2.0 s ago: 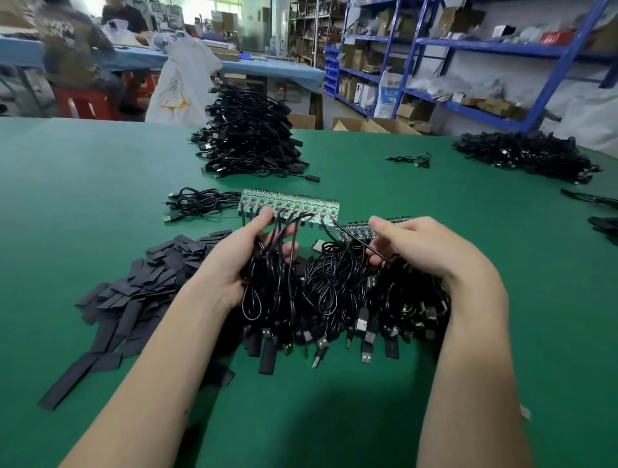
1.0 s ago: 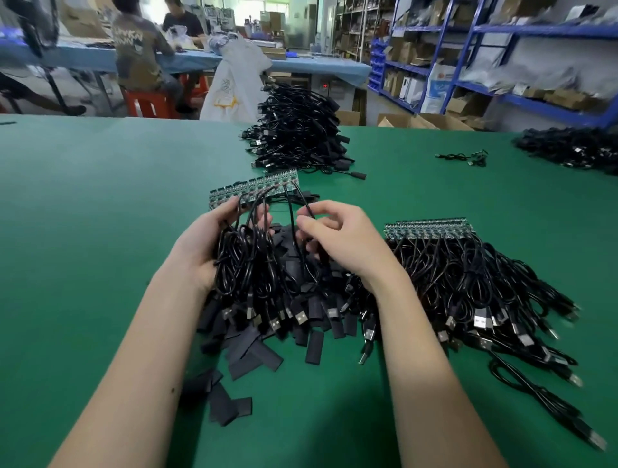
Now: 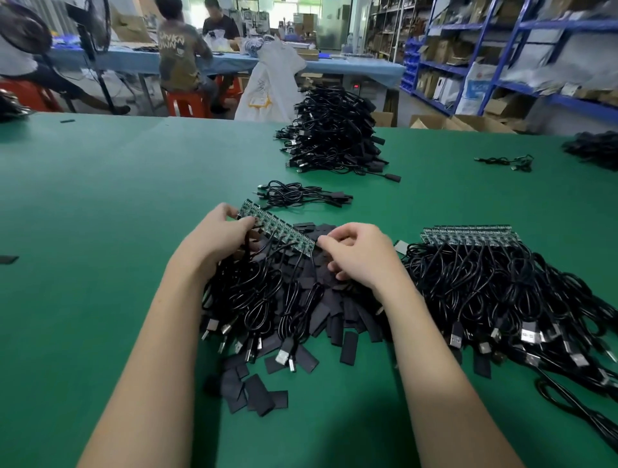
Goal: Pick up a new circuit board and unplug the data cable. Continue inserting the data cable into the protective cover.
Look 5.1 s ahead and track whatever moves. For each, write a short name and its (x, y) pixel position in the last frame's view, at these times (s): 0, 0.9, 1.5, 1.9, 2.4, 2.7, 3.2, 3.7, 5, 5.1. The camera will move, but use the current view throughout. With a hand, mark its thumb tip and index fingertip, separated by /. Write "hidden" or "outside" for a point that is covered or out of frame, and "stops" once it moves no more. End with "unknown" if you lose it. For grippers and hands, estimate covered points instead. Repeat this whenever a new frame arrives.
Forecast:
green circuit board strip with black cables: (266, 275) (255, 286) (271, 282) (272, 295) stops
black USB cable with small circuit board: (299, 304) (305, 302) (305, 306) (322, 295) (306, 302) (311, 298) (316, 297) (324, 301) (310, 311) (310, 310)
flat black protective sleeve: hidden hidden hidden hidden hidden hidden (342, 235) (360, 214) (365, 221) (365, 220)
left hand: (252, 217)/(243, 216) (303, 182)/(297, 205) (319, 180)/(295, 225) (302, 175)/(301, 190) (314, 214)/(321, 221) (312, 227)/(326, 223) (322, 225)/(324, 222) (339, 232)/(342, 230) (335, 235)/(335, 235) (336, 241)/(336, 234)
right hand: (321, 235)/(325, 242) (308, 224)/(313, 226) (311, 228)/(312, 227) (335, 223)/(337, 222) (341, 249)/(340, 244) (329, 272)/(336, 260) (339, 248)/(339, 230) (357, 221)/(364, 207) (367, 227)/(370, 208) (366, 228)/(368, 210)

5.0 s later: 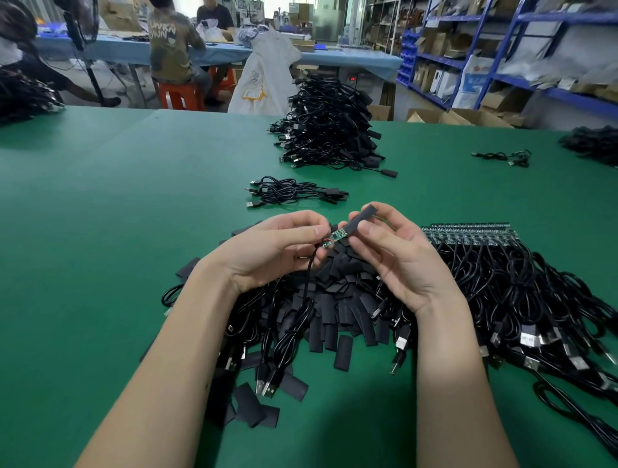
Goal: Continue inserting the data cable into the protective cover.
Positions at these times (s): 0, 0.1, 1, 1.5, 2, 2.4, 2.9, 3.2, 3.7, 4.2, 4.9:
black USB cable with small circuit board: (302, 314) (302, 313) (310, 304) (311, 294) (310, 284) (311, 281) (315, 280) (316, 283) (314, 274) (310, 189) hidden
flat black protective sleeve: (359, 220) (359, 219) (354, 219) (354, 218) (361, 213) (355, 214) (354, 211) (354, 216) (365, 207) (332, 191) (332, 191)
left hand: (329, 235)/(328, 234) (329, 241)/(330, 234) (334, 242)/(329, 228) (340, 236)/(332, 228) (342, 232)/(338, 225) (343, 229)/(338, 223) (342, 228)/(336, 222) (342, 231)/(335, 226) (342, 229)/(344, 232) (337, 133)/(346, 141) (303, 213)/(306, 216)
right hand: (362, 226)/(365, 207) (361, 228)/(363, 208) (356, 224)/(359, 209) (357, 217)/(354, 206) (362, 211)/(359, 206) (354, 215)/(351, 206) (351, 211)/(357, 192) (352, 215)/(358, 197) (377, 197)/(374, 190) (410, 196)/(381, 199) (346, 218)/(340, 219)

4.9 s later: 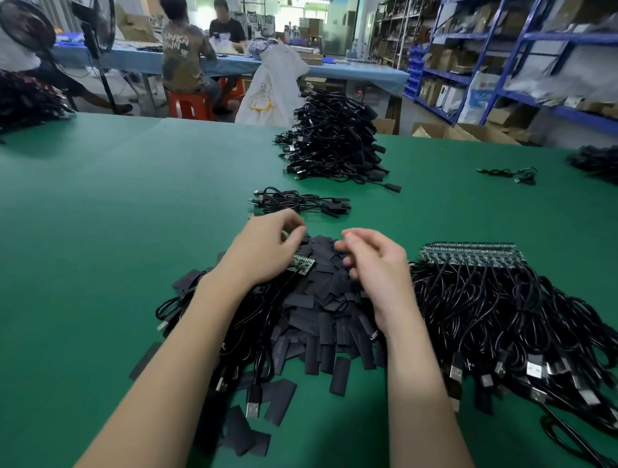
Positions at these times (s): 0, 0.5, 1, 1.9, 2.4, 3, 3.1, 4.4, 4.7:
green circuit board strip with black cables: (256, 307) (239, 311) (238, 322) (230, 317) (229, 325) stops
black USB cable with small circuit board: hidden (261, 338) (257, 346) (258, 335) (279, 316) (277, 320) (277, 319) (284, 314) (281, 318)
flat black protective sleeve: hidden hidden hidden hidden hidden hidden hidden (336, 233) (344, 223)
left hand: (304, 228)/(306, 231) (288, 229)/(288, 238) (308, 209)/(284, 254) (287, 200)/(287, 239) (302, 248)/(298, 240) (291, 248)/(286, 244) (293, 247)/(287, 243) (315, 247)/(306, 238) (322, 256)/(318, 246)
right hand: (347, 234)/(341, 236) (299, 253)/(305, 250) (300, 253)/(304, 249) (305, 253)/(308, 248) (329, 235)/(329, 233) (314, 258)/(302, 254) (311, 254)/(303, 251) (332, 236)/(335, 226) (343, 227)/(343, 216)

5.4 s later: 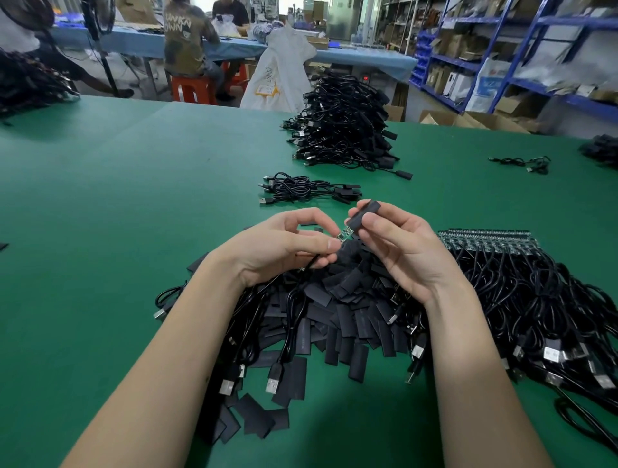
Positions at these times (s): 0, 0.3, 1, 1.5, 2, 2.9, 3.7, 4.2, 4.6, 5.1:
black USB cable with small circuit board: (295, 305) (295, 307) (299, 305) (310, 286) (311, 284) (312, 277) (313, 277) (316, 275) (315, 274) (325, 262)
flat black protective sleeve: (363, 215) (364, 218) (354, 223) (364, 213) (361, 212) (364, 208) (365, 207) (364, 202) (361, 202) (377, 198)
left hand: (337, 249)/(337, 237) (337, 249)/(335, 238) (340, 244)/(333, 232) (344, 232)/(336, 226) (345, 231)/(338, 230) (344, 223)/(344, 224) (345, 219)/(343, 220) (349, 222)/(345, 214) (346, 218)/(343, 220) (354, 236)/(342, 236)
right hand: (367, 219)/(360, 204) (366, 223)/(360, 207) (357, 228)/(348, 215) (366, 211)/(362, 203) (361, 213)/(357, 205) (367, 208)/(362, 203) (361, 205)/(358, 203) (360, 199)/(368, 183) (357, 200)/(362, 183) (374, 196)/(380, 183)

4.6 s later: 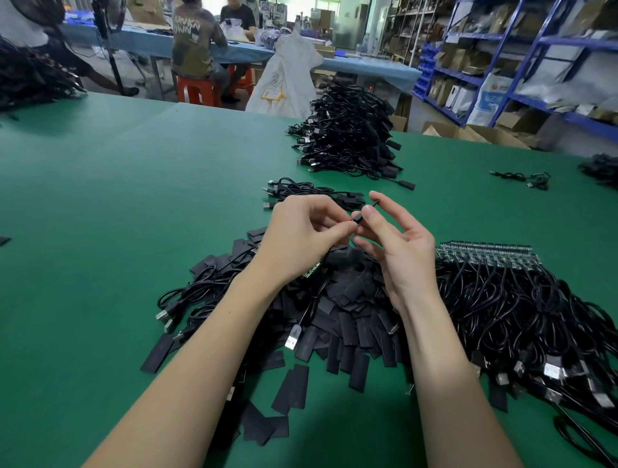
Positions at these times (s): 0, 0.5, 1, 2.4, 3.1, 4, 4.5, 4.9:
green circuit board strip with black cables: (266, 315) (266, 315) (266, 315) (266, 315) (262, 304) stops
black USB cable with small circuit board: (319, 282) (329, 270) (322, 262) (303, 190) hidden hidden hidden hidden
black USB cable with small circuit board: hidden hidden hidden hidden hidden hidden (272, 287) (268, 274)
flat black protective sleeve: (367, 211) (384, 208) (388, 215) (355, 199) hidden hidden hidden hidden
left hand: (352, 226)/(348, 228) (359, 245)/(346, 245) (353, 231)/(350, 242) (338, 216)/(335, 216) (324, 200)/(299, 239) (340, 202)/(307, 246) (325, 196)/(321, 235) (341, 227)/(333, 225)
right hand: (363, 209)/(369, 193) (380, 206)/(387, 194) (402, 202)/(393, 204) (358, 228)/(349, 233) (309, 245)/(314, 240) (308, 254)/(323, 255) (318, 251)/(327, 249) (349, 217)/(346, 220)

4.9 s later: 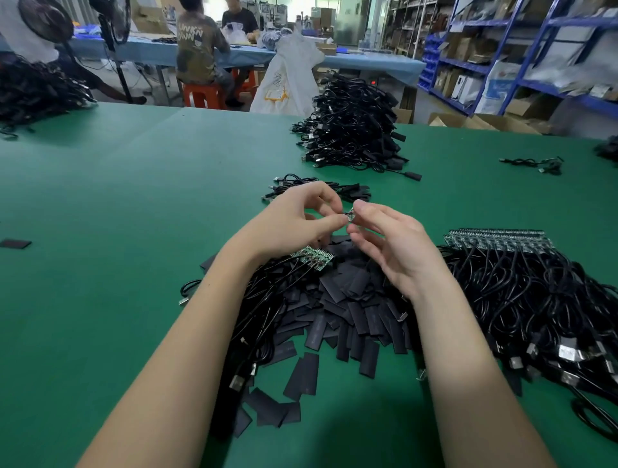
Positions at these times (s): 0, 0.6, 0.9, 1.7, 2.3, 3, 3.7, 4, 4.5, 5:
flat black protective sleeve: hidden hidden (345, 254) (370, 204) (371, 198) (372, 200) (362, 210) (367, 208) stops
left hand: (346, 217)/(338, 215) (328, 225)/(322, 224) (329, 226)/(323, 223) (337, 222)/(341, 220) (337, 222)/(341, 219) (338, 220)/(342, 219) (340, 223)/(345, 220) (344, 224)/(339, 217) (346, 223)/(342, 219) (346, 221)/(345, 215)
right hand: (353, 206)/(350, 209) (321, 288)/(337, 279) (343, 256)/(343, 251) (372, 202)/(374, 197) (372, 197)/(377, 194) (367, 202)/(371, 196) (358, 211)/(359, 206) (360, 208)/(363, 206) (360, 208)/(363, 205) (362, 205)/(368, 196)

